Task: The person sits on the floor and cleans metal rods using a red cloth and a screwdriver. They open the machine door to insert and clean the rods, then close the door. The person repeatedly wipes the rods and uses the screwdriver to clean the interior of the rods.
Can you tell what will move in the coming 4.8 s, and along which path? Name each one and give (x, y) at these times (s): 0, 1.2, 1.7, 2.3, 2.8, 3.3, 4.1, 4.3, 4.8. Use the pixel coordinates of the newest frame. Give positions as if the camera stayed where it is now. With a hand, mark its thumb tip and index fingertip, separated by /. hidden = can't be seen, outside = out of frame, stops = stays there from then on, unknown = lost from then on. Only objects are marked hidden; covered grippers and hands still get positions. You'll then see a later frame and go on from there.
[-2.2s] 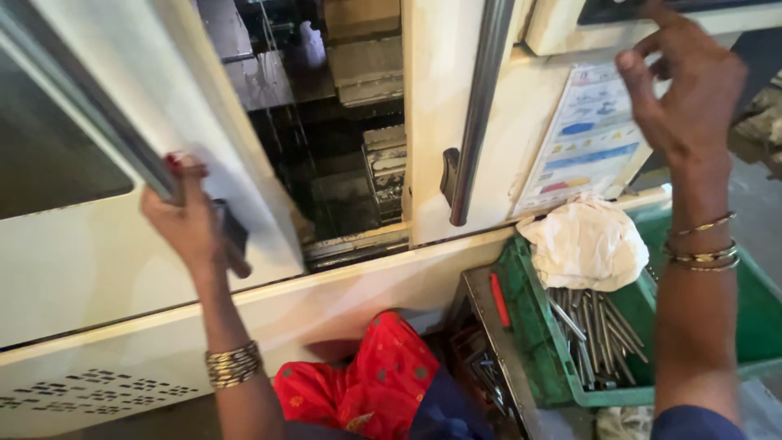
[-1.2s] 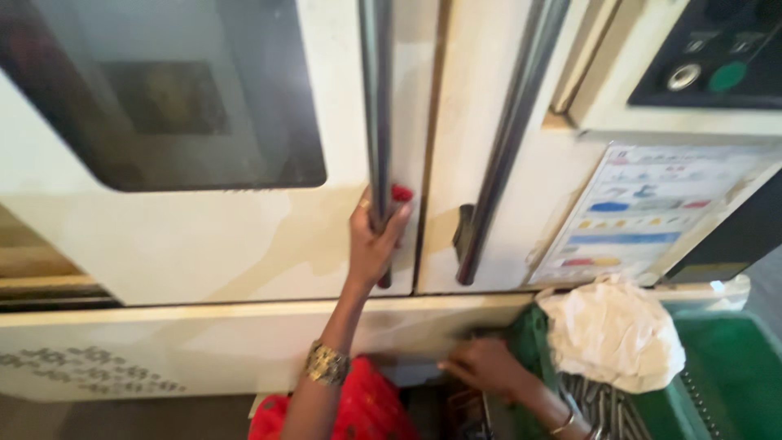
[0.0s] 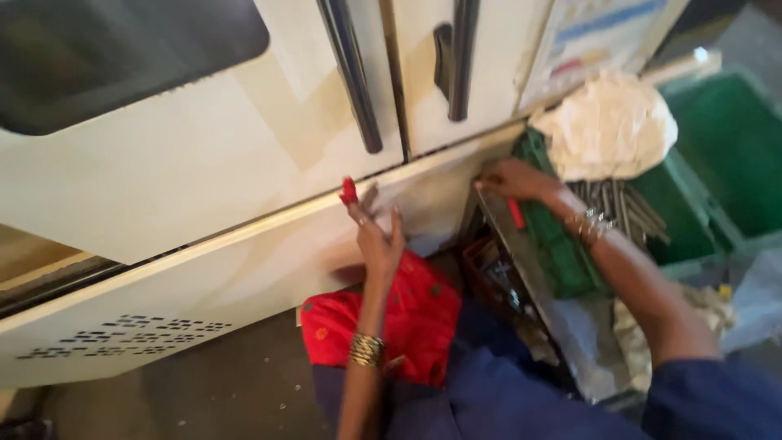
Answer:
hollow steel rod: hidden hidden hidden hidden (614, 203) (537, 158) (474, 243) (474, 251) (488, 241)
left hand: (393, 209)/(354, 190) (385, 269)/(387, 264) (381, 270)/(384, 265) (380, 271)/(382, 268) (396, 274)/(389, 261) (377, 281)/(378, 276) (483, 283)/(489, 257) (482, 278)/(491, 276) (490, 268)/(489, 284)
right hand: (476, 189)/(483, 187) (622, 319)/(641, 305) (615, 308)/(635, 296) (582, 218)/(593, 207) (613, 209)/(618, 198) (544, 173)/(527, 147) (478, 264)/(472, 251) (486, 259)/(483, 251) (617, 119)/(619, 94)

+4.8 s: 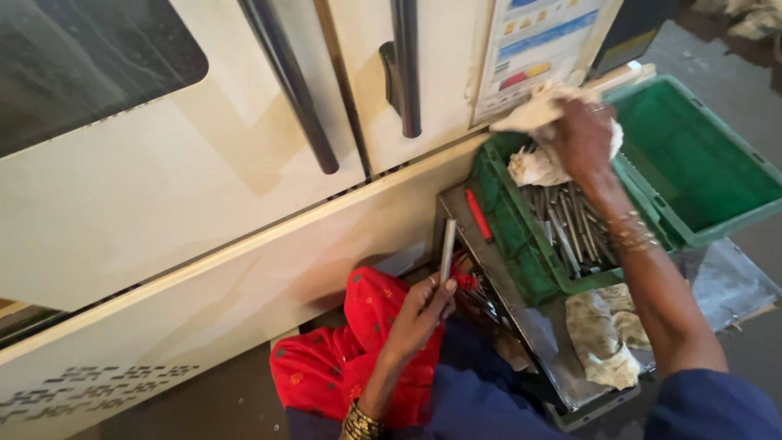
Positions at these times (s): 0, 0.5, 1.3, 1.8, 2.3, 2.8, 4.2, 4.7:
cream sliding machine door with window: (165, 134) (165, 134) (165, 134) (165, 134) (165, 134) (165, 134) (86, 119) (68, 133)
white cloth with red embroidery: (558, 131) (511, 227) (552, 140) (555, 153) stops
hollow steel rod: (447, 253) (446, 264) (445, 285) (406, 262) (412, 251) (404, 223) (394, 212) (397, 217)
left hand: (452, 281)/(453, 297) (470, 318)/(480, 297) (441, 308)/(446, 317) (410, 291)/(419, 296) (420, 301)/(415, 290) (291, 176)/(261, 165) outside/(305, 20) (274, 10)/(305, 35)
right hand: (559, 124)/(557, 101) (466, 295)/(461, 271) (532, 133)/(553, 90) (402, 252)/(399, 276) (408, 219)/(412, 245) (401, 237)/(420, 233) (392, 228)/(388, 217) (390, 230)/(388, 220)

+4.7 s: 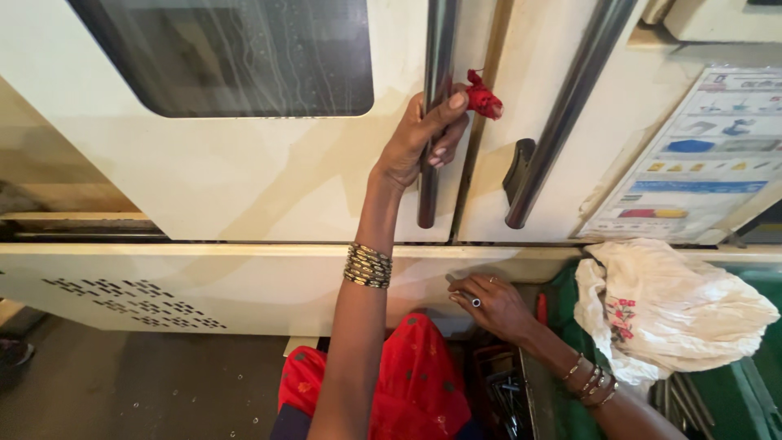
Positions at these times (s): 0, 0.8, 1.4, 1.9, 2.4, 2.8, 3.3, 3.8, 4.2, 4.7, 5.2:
cream sliding machine door with window: (263, 128) (240, 137) (244, 134) (241, 137) stops
left hand: (458, 97)/(470, 119) (466, 113)/(476, 126) (467, 114)/(482, 126) (465, 115)/(479, 130) (467, 116)/(479, 127) (469, 116)/(481, 132) (465, 116)/(471, 136) (468, 117)/(480, 133) (469, 118)/(479, 131) (465, 119)/(465, 141) (465, 119)/(460, 144)

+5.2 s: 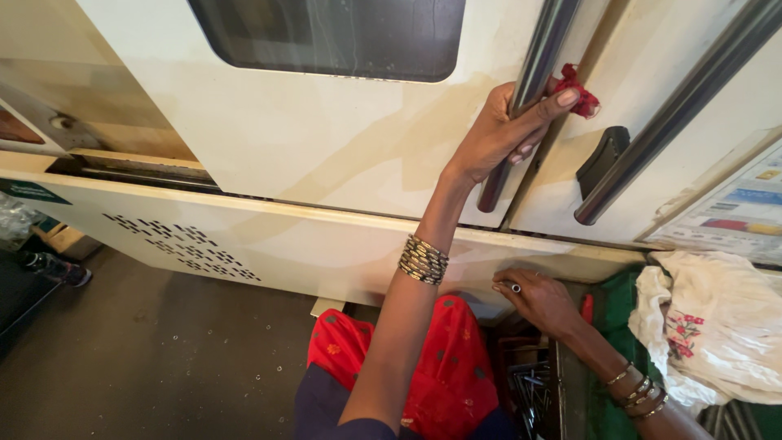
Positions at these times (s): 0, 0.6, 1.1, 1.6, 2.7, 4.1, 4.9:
cream sliding machine door with window: (328, 101) (356, 103) (385, 107) (391, 111) (405, 117) (360, 88) (295, 71)
hollow steel rod: (510, 285) (523, 281) (688, 278) (775, 336) (734, 416) (685, 413) hidden
left hand: (566, 100)/(549, 127) (564, 106)/(562, 121) (567, 99)/(564, 120) (572, 103)/(567, 124) (574, 102)/(568, 113) (568, 110)/(559, 124) (492, 102)/(485, 120)
right hand: (496, 290)/(499, 279) (505, 286)/(511, 274) (665, 274)/(657, 270) (737, 310)/(739, 309) (721, 397)/(723, 415) (686, 393)/(710, 410) (701, 377)/(733, 392)

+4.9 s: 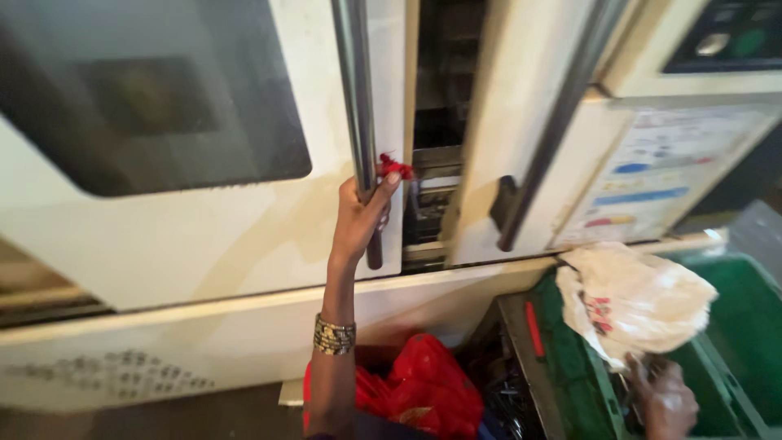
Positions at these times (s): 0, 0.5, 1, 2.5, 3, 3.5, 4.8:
cream sliding machine door with window: (214, 183) (89, 222) outside (81, 193) (162, 234) (236, 271) (67, 241)
hollow steel rod: hidden hidden hidden outside outside outside (505, 270)
hollow steel rod: hidden hidden hidden (395, 177) outside outside outside
left hand: (396, 176)/(394, 189) (252, 146)/(260, 160) (102, 135)/(124, 157) (69, 154)/(83, 159) unknown
right hand: (625, 351)/(651, 355) (623, 335)/(641, 333) unknown

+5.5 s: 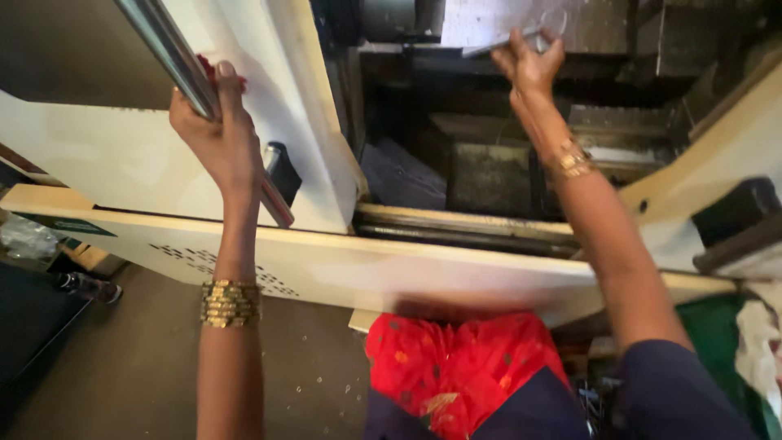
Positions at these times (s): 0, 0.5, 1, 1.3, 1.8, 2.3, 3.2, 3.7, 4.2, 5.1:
cream sliding machine door with window: (159, 128) (172, 79) (173, 62) (168, 71) (160, 73) (157, 77) (249, 143) (316, 144) (439, 144) (575, 195)
hollow steel rod: (501, 43) outside outside outside outside outside hidden hidden hidden hidden
left hand: (224, 65)/(221, 73) (229, 49)/(234, 68) (229, 42)/(239, 68) (226, 47)/(237, 71) (233, 58)/(242, 76) (216, 46)/(222, 61) (218, 71)/(228, 80) (313, 81)/(314, 91) (547, 95)/(532, 106) (668, 150)/(650, 130)
right hand: (516, 29)/(540, 25) outside outside outside (474, 3)/outside (459, 3)/outside (720, 227)/(735, 199) outside outside outside

